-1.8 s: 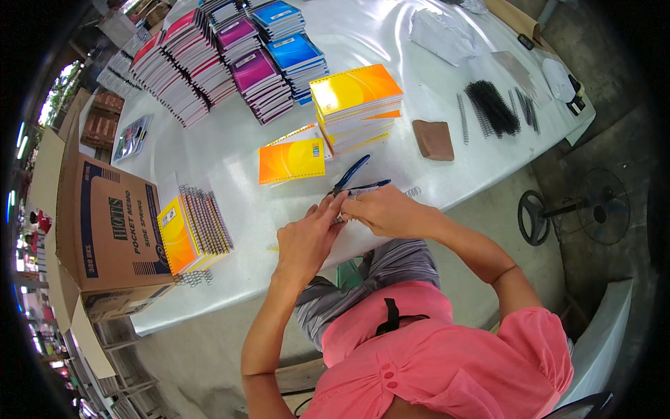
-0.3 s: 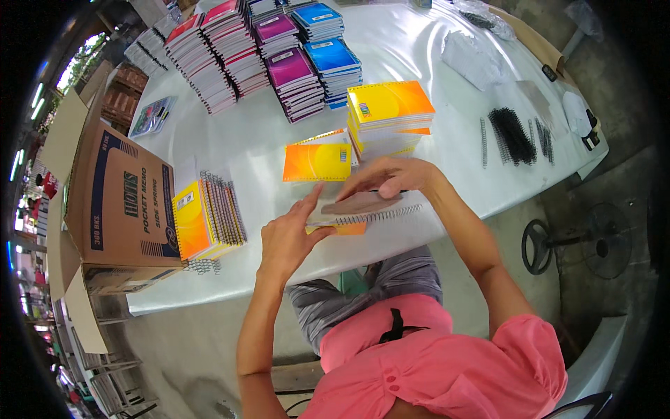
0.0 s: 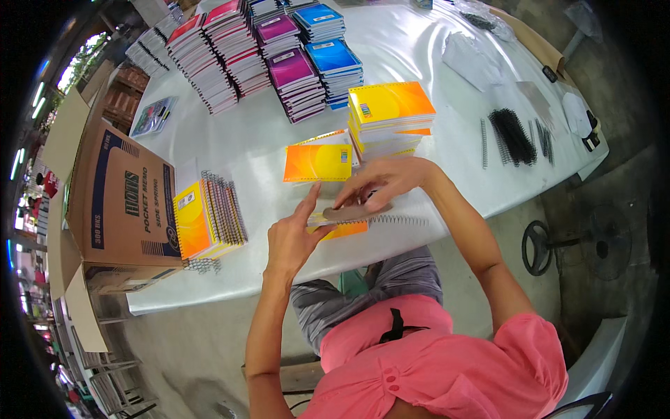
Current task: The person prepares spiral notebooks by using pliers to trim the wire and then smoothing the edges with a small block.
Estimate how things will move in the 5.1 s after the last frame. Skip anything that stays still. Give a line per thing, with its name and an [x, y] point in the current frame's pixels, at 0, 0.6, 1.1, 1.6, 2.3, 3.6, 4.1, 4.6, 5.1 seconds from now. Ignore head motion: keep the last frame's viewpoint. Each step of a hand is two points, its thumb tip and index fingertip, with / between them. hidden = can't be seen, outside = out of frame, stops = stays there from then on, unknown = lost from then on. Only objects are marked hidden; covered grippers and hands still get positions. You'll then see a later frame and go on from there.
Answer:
brown smoothing block: [354, 212] [341, 214] [341, 204] [324, 213] [452, 161] stops
blue-handled pliers: [379, 190] [379, 190] [379, 190] [379, 190] [379, 190] [350, 207] [367, 191] stops
yellow-orange notebook: [340, 227] [326, 227] [331, 221] [331, 222] [302, 212] [262, 210] [190, 217] stops
black spiral wire coil: [383, 220] [369, 219] [355, 214] [339, 222] [304, 208] [270, 206] [211, 209] stops
left hand: [332, 228]/[314, 181] [326, 233]/[306, 177] [326, 226]/[292, 180] [324, 225]/[291, 182] [307, 227]/[292, 203] [278, 225]/[252, 196] [211, 222]/[180, 202] [193, 211]/[181, 200] [262, 211]/[230, 181]
right hand: [369, 206]/[341, 197] [356, 217]/[333, 205] [352, 210]/[329, 199] [338, 212]/[322, 203] [403, 191]/[402, 164] [357, 214]/[356, 208] [347, 187]/[343, 171] [219, 219]/[204, 202] [332, 177]/[312, 158]

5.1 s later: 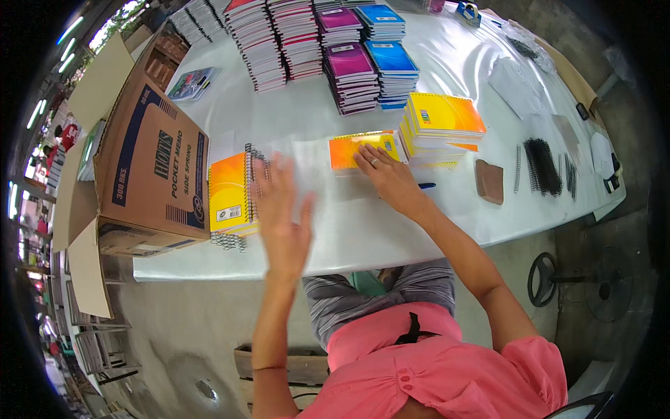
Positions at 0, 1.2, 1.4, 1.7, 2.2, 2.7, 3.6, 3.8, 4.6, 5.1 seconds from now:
brown smoothing block: [489, 181] [489, 181] [489, 181] [489, 181] [489, 181] [489, 181] [489, 181] [490, 182] [399, 216] [394, 211]
yellow-orange notebook: [361, 151] [373, 234] [373, 239] [391, 233] [393, 232] [395, 231] [386, 243] [386, 252] [371, 218] [367, 223]
black spiral wire coil: [517, 169] [517, 169] [517, 169] [517, 169] [509, 144] [429, 211] [430, 244] [435, 265] [431, 222] [403, 237]
left hand: [308, 196]/[283, 158] [360, 240]/[324, 195] [368, 246]/[311, 193] [389, 235]/[389, 195] [380, 231]/[381, 197] [385, 230]/[391, 197] [388, 252]/[399, 222] [392, 267]/[406, 231] [373, 234]/[365, 179] [361, 233]/[359, 205]
right hand: [374, 175]/[359, 154] [379, 238]/[386, 222] [371, 244]/[380, 230] [399, 227]/[401, 214] [505, 153]/[505, 149] [410, 220]/[406, 210] [435, 232]/[431, 219] [490, 200]/[487, 177] [411, 223]/[378, 208] [404, 223]/[374, 211]

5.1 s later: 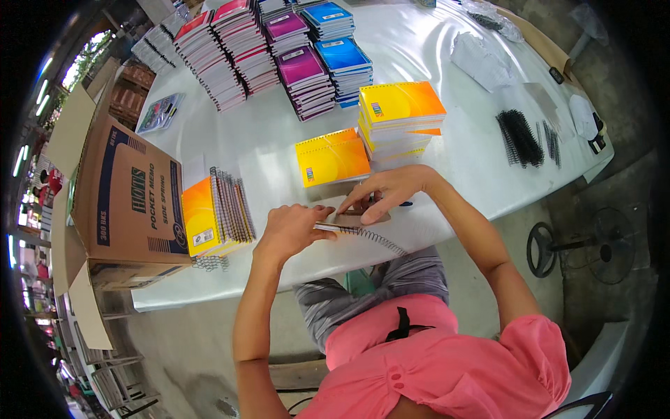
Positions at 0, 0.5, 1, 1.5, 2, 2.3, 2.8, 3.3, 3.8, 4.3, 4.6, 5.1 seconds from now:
brown smoothing block: [359, 213] [352, 202] [363, 203] [378, 191] [378, 191] [378, 191] [378, 191] [378, 191] [366, 205] [363, 209] [364, 204] [352, 229]
yellow-orange notebook: [335, 228] [339, 222] [334, 235] [330, 232] [329, 231] [331, 231] [335, 236] [339, 241] [344, 246] [344, 249] [343, 248] [334, 243]
black spiral wire coil: [374, 237] [368, 209] [380, 229] [378, 215] [377, 213] [388, 211] [390, 220] [392, 228] [393, 236] [390, 233] [387, 237] [376, 229]
left hand: [334, 238]/[330, 210] [338, 228]/[328, 195] [328, 242]/[329, 216] [334, 237]/[330, 222] [333, 237]/[333, 220] [331, 238]/[332, 223] [320, 236]/[315, 227] [321, 238]/[321, 225] [340, 253]/[341, 232] [342, 256]/[336, 216] [341, 255]/[334, 210] [334, 251]/[318, 202]
right hand: [372, 222]/[343, 214] [363, 211]/[334, 200] [371, 218]/[354, 204] [340, 237]/[337, 223] [342, 232]/[341, 223] [342, 235]/[338, 222] [331, 238]/[325, 227] [336, 236]/[331, 225] [380, 223]/[359, 205] [383, 235]/[359, 207] [381, 225]/[360, 204] [372, 232]/[347, 225]

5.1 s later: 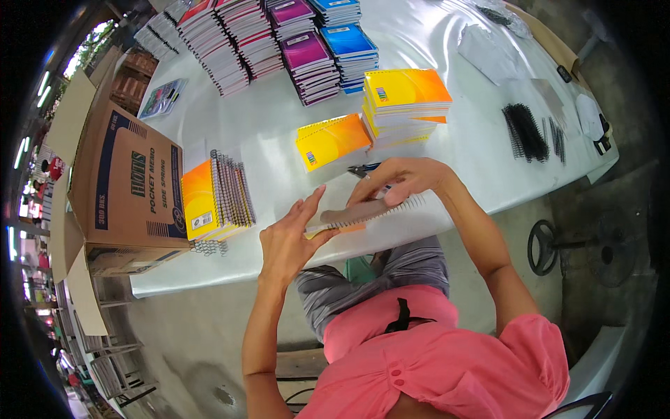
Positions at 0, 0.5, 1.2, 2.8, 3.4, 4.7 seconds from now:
brown smoothing block: [354, 213] [336, 216] [330, 212] [472, 164] stops
blue-handled pliers: [365, 171] [365, 171] hidden [368, 201] [376, 178] [376, 178]
yellow-orange notebook: [335, 227] [332, 227] [332, 231] [278, 183] [168, 185] [198, 198]
yellow-orange notebook: [334, 142] [334, 142] [334, 142] [334, 142] [334, 142] [340, 215]
black spiral wire coil: [379, 213] [364, 218] [341, 227] [292, 183] [155, 201] [217, 189]
left hand: [335, 236]/[320, 185] [331, 233]/[281, 183] [324, 238]/[291, 191] [292, 214]/[273, 178] [132, 195]/[140, 171] [324, 225]/[313, 188]
right hand: [374, 217]/[349, 209] [358, 206]/[337, 203] [351, 217]/[334, 210] [364, 210]/[352, 200] [198, 185]/[184, 177] [357, 217]/[352, 198]

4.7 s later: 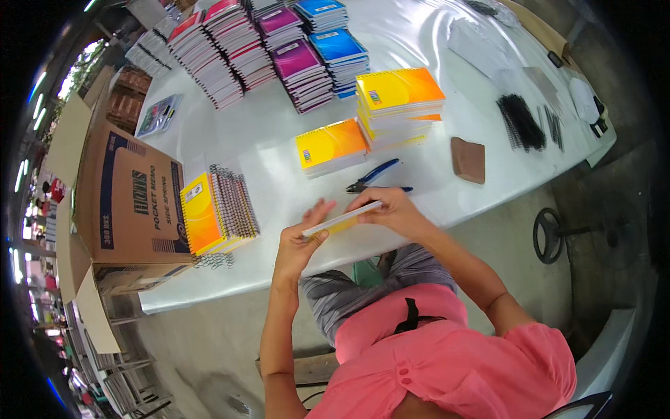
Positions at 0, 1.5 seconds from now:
yellow-orange notebook: [341, 220] [364, 216]
left hand: [327, 231]/[313, 196] [359, 215]/[355, 183]
right hand: [358, 222]/[352, 203] [425, 170]/[419, 163]

